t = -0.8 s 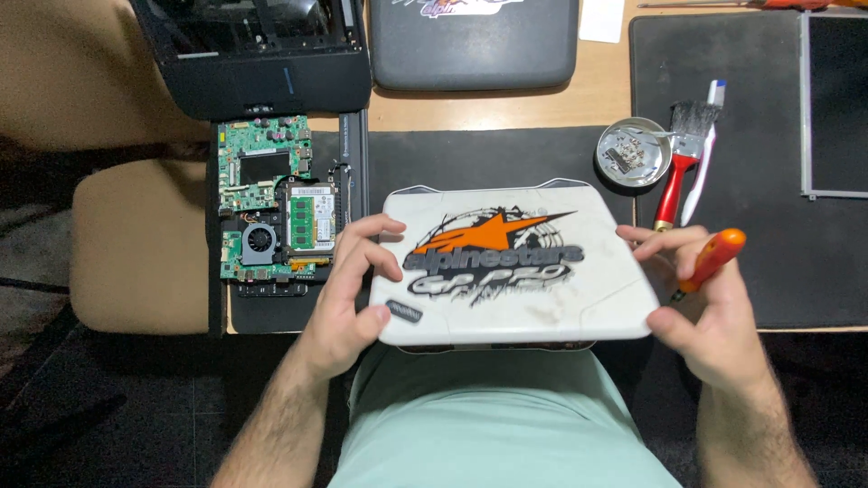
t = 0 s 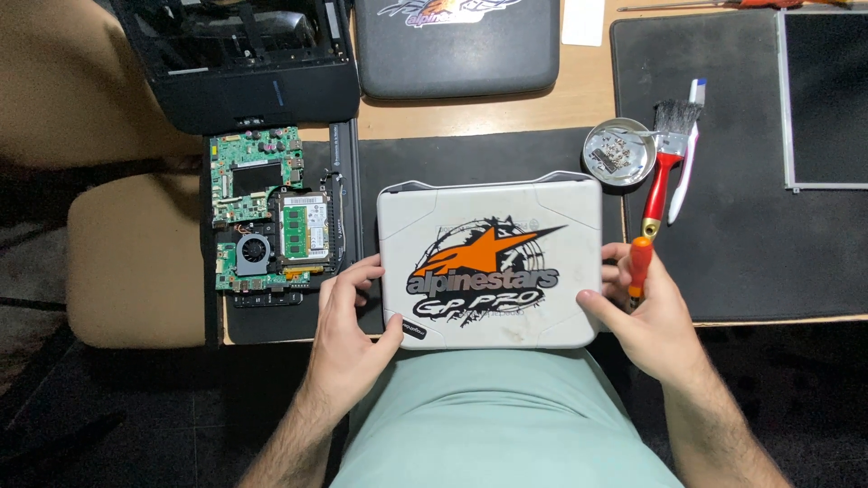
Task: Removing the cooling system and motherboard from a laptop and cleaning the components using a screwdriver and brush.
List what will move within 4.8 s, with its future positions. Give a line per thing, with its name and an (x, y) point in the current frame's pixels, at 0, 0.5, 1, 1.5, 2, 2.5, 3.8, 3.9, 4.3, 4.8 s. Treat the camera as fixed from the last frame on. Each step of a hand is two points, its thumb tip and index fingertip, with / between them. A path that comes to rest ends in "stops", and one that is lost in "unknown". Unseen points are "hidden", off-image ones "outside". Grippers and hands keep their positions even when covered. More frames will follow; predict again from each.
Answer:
white laptop with Alpinestars sticker: (490, 266) (466, 239) (479, 248) (502, 246) (498, 233) (498, 233) (735, 164) (778, 140) (745, 130) (718, 109)
red paintbrush and pink toothbrush: (674, 157) (674, 157) (690, 141) (616, 205) (478, 262) (458, 266) (479, 214) (503, 229) (559, 243) (575, 188)
orange-handled screwdriver: (639, 271) (614, 272) (721, 138) (633, 233) (501, 289) (626, 133) outside outside outside (859, 195)
round metal tin of screws: (620, 152) (620, 152) (620, 152) (620, 152) (620, 152) (606, 146) (595, 143) (595, 143) (595, 143) (586, 144)
left hand: (391, 320)/(382, 276) (397, 272)/(392, 236) (405, 230)/(375, 200) (445, 256)/(389, 186) (480, 285)/(479, 250) (457, 270)/(456, 249) (495, 222)/(483, 223) (501, 237)/(491, 235) (543, 250)/(573, 202) (546, 176)/(552, 184)
right hand: (585, 295)/(599, 259) (558, 301)/(600, 288) (683, 184)/(727, 156) (612, 247)/(628, 234) (505, 305)/(506, 279) (594, 182)/(625, 141) (806, 284)/(844, 293) (835, 266)/outside (810, 223)/(854, 236) (774, 195)/(837, 199)

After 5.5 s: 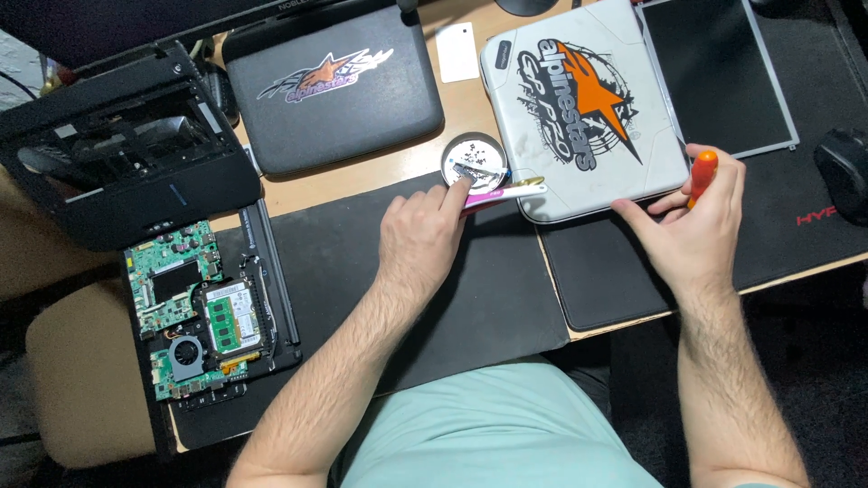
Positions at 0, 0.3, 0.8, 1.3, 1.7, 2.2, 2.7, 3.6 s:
red paintbrush and pink toothbrush: (475, 199) (527, 267) (548, 263) (606, 116) (603, 102) stops
orange-handled screwdriver: (701, 179) (639, 261) (579, 299) (628, 156) (625, 159) (512, 250) (637, 217) (512, 186)
round metal tin of screws: (473, 164) (472, 164) (472, 164) (472, 164) (472, 164) (472, 165) (488, 245) (585, 245)
left hand: (454, 204)/(461, 183) (513, 282)/(509, 261) (531, 274)/(537, 245) (514, 253)/(508, 220) (497, 236)/(486, 205) (477, 215)/(479, 208) (484, 294)/(483, 285) (426, 201)/(426, 191)
right hand: (618, 202)/(688, 154) (573, 282)/(621, 272) (576, 282)/(584, 286) (635, 165)/(638, 161) (600, 155)/(630, 167) (501, 252)/(508, 251) (602, 219)/(616, 215) (468, 210)/(475, 155)

